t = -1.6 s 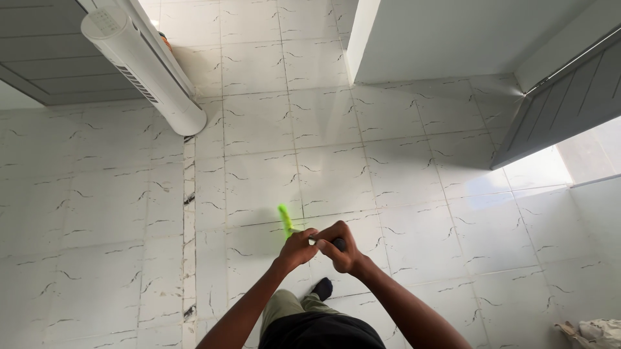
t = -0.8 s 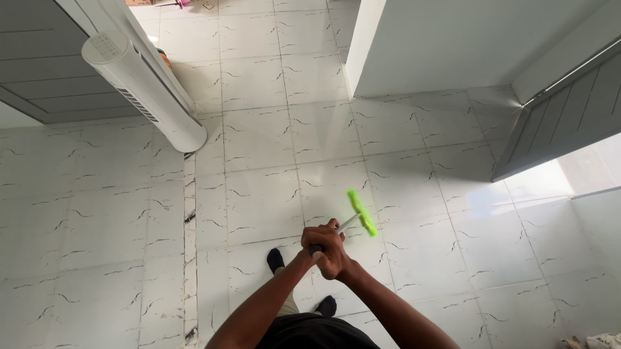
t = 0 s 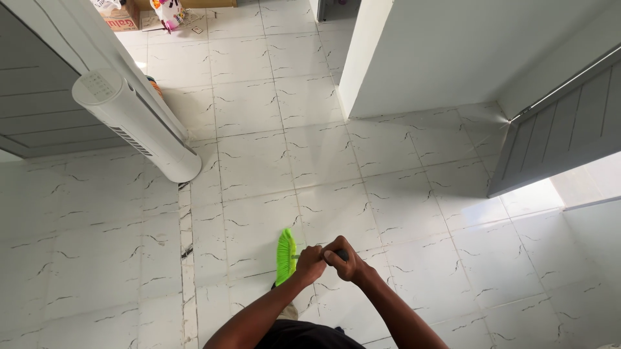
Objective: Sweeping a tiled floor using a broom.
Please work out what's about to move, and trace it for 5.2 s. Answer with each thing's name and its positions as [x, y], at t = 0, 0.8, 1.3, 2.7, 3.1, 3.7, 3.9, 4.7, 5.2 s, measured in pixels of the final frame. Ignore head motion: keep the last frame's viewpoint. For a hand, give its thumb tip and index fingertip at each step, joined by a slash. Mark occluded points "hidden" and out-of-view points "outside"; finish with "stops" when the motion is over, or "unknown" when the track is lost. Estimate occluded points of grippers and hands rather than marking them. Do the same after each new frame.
green broom with gray handle: [289, 256] [287, 217] [267, 227] [305, 181] [330, 168] [261, 170] [305, 161] [242, 148] [320, 144]
left hand: [325, 257]/[321, 258] [305, 241]/[302, 238] [299, 245]/[295, 244] [301, 218]/[301, 218] [315, 192]/[317, 191] [291, 188]/[290, 190] [282, 173]/[297, 178] [285, 165]/[283, 166] [315, 169]/[316, 169]
right hand: [330, 254]/[330, 253] [282, 238]/[297, 243] [279, 240]/[287, 243] [256, 230]/[266, 235] [265, 193]/[282, 199] [267, 156]/[274, 163] [255, 166]/[265, 174] [291, 125]/[297, 140] [270, 130]/[279, 142]

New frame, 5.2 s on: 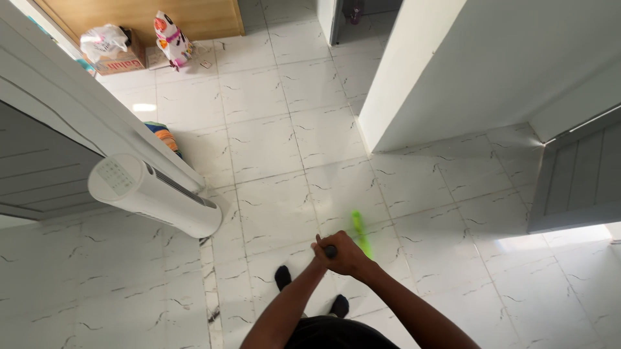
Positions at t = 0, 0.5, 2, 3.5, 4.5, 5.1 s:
green broom with gray handle: [361, 233] [289, 217] [279, 212] [298, 214] [313, 201] [293, 189]
left hand: [350, 247]/[350, 243] [316, 237]/[313, 235] [299, 235]/[296, 233] [314, 242]/[312, 238] [311, 228]/[310, 225] [304, 220]/[303, 215]
right hand: [313, 246]/[322, 255] [295, 226]/[300, 235] [269, 227]/[276, 240] [286, 223]/[295, 236] [280, 218]/[292, 228] [287, 190]/[294, 202]

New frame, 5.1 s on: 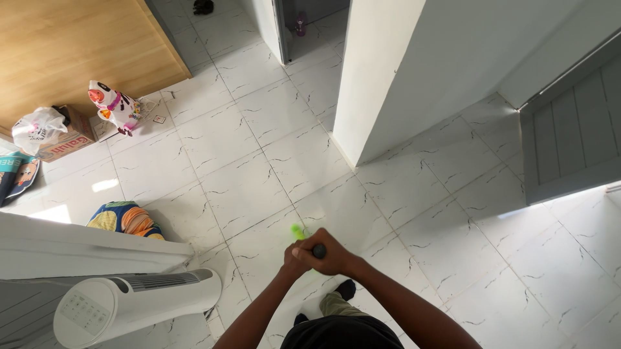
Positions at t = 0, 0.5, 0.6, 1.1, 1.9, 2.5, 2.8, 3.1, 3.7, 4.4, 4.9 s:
green broom with gray handle: [300, 235] [329, 221] [338, 218] [333, 209] [367, 190] [303, 199] [342, 200] [375, 176] [294, 174] [334, 156] [290, 158]
left hand: [318, 255]/[315, 250] [347, 240]/[343, 235] [349, 240]/[346, 237] [337, 236]/[332, 235] [347, 222]/[348, 215] [327, 224]/[323, 223] [338, 223]/[337, 218] [352, 205]/[353, 198] [318, 206]/[313, 203] [305, 188]/[322, 177] [278, 129]/[296, 135]
right hand: [298, 254]/[308, 262] [324, 243]/[338, 252] [326, 242]/[340, 250] [316, 233]/[334, 242] [309, 238]/[312, 241] [315, 200]/[332, 212] [311, 212]/[320, 222] [310, 207]/[318, 216] [310, 177]/[323, 192] [271, 164]/[283, 176] [271, 178]/[284, 186]

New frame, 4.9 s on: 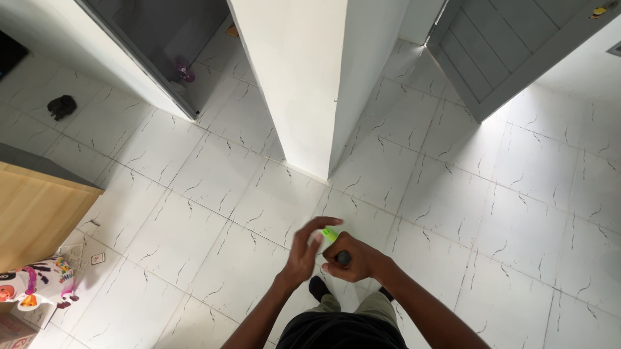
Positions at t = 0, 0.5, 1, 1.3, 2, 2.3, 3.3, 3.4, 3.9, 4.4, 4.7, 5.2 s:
green broom with gray handle: [330, 237] [342, 236] [328, 243] [376, 207] [332, 234] [365, 198] [303, 212] [308, 203] [335, 166] [251, 177] [271, 171] [337, 166]
left hand: [321, 232]/[336, 222] [383, 264]/[375, 273] [416, 274]/[398, 283] [402, 260]/[391, 268] [412, 224]/[394, 238] [412, 219]/[403, 227] [367, 195]/[352, 212] [361, 187]/[348, 204] [323, 203]/[305, 210] [291, 200]/[293, 200] [273, 196]/[270, 200] [273, 208]/[268, 209]
right hand: [327, 269]/[346, 269] [347, 265]/[345, 251] [350, 261]/[347, 251] [369, 239]/[367, 240] [367, 232]/[364, 228] [368, 220]/[369, 217] [325, 215]/[323, 217] [333, 211]/[330, 215] [330, 203]/[329, 202] [279, 198]/[274, 197] [281, 201]/[280, 200] [311, 201]/[312, 200]

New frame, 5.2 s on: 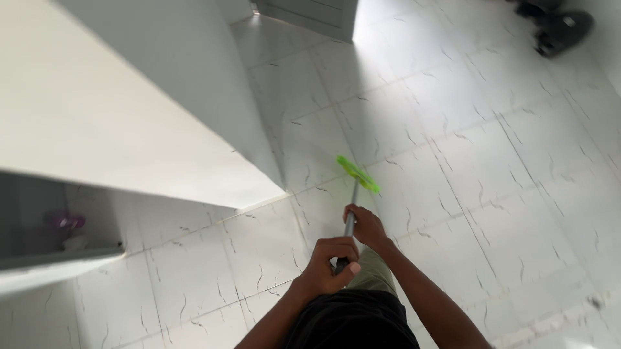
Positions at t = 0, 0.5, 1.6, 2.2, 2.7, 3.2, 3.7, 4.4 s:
green broom with gray handle: [357, 177] [437, 254] [484, 241] [423, 181] [361, 213] [354, 213] [355, 211] [436, 244]
left hand: [357, 266]/[350, 268] [402, 258]/[402, 257] [467, 254]/[466, 250] [473, 217]/[464, 227] [406, 242]/[397, 244] [377, 249]/[377, 249] [384, 241]/[385, 242] [443, 272]/[434, 280]
right hand: [346, 218]/[345, 216] [388, 254]/[394, 256] [429, 245]/[432, 250] [396, 210]/[397, 211] [357, 238]/[357, 233] [352, 239]/[349, 232] [355, 235]/[352, 230] [397, 276]/[393, 257]

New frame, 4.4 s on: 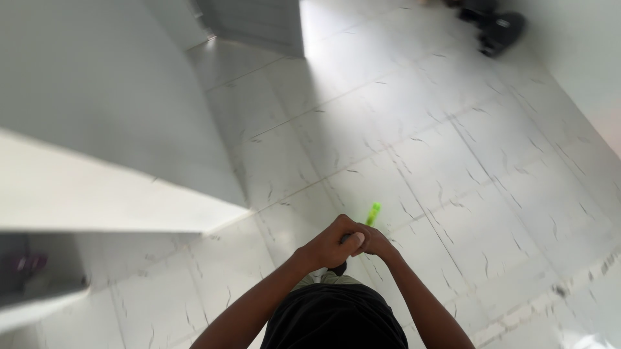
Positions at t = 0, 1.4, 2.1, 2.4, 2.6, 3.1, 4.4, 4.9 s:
green broom with gray handle: [373, 217] [474, 247] [505, 155] [543, 182] [536, 216] [518, 123] [534, 96] [585, 188]
left hand: [358, 242]/[350, 250] [459, 246]/[454, 256] [565, 246]/[544, 242] [587, 203]/[551, 205] [546, 190]/[518, 196] [573, 200]/[555, 201] [602, 215]/[573, 208] [614, 162]/[570, 176]
right hand: [350, 253]/[347, 235] [417, 246]/[418, 242] [454, 185]/[452, 192] [467, 202]/[470, 201] [469, 215]/[469, 215] [468, 158]/[463, 167] [487, 150]/[482, 157] [506, 197]/[507, 197]

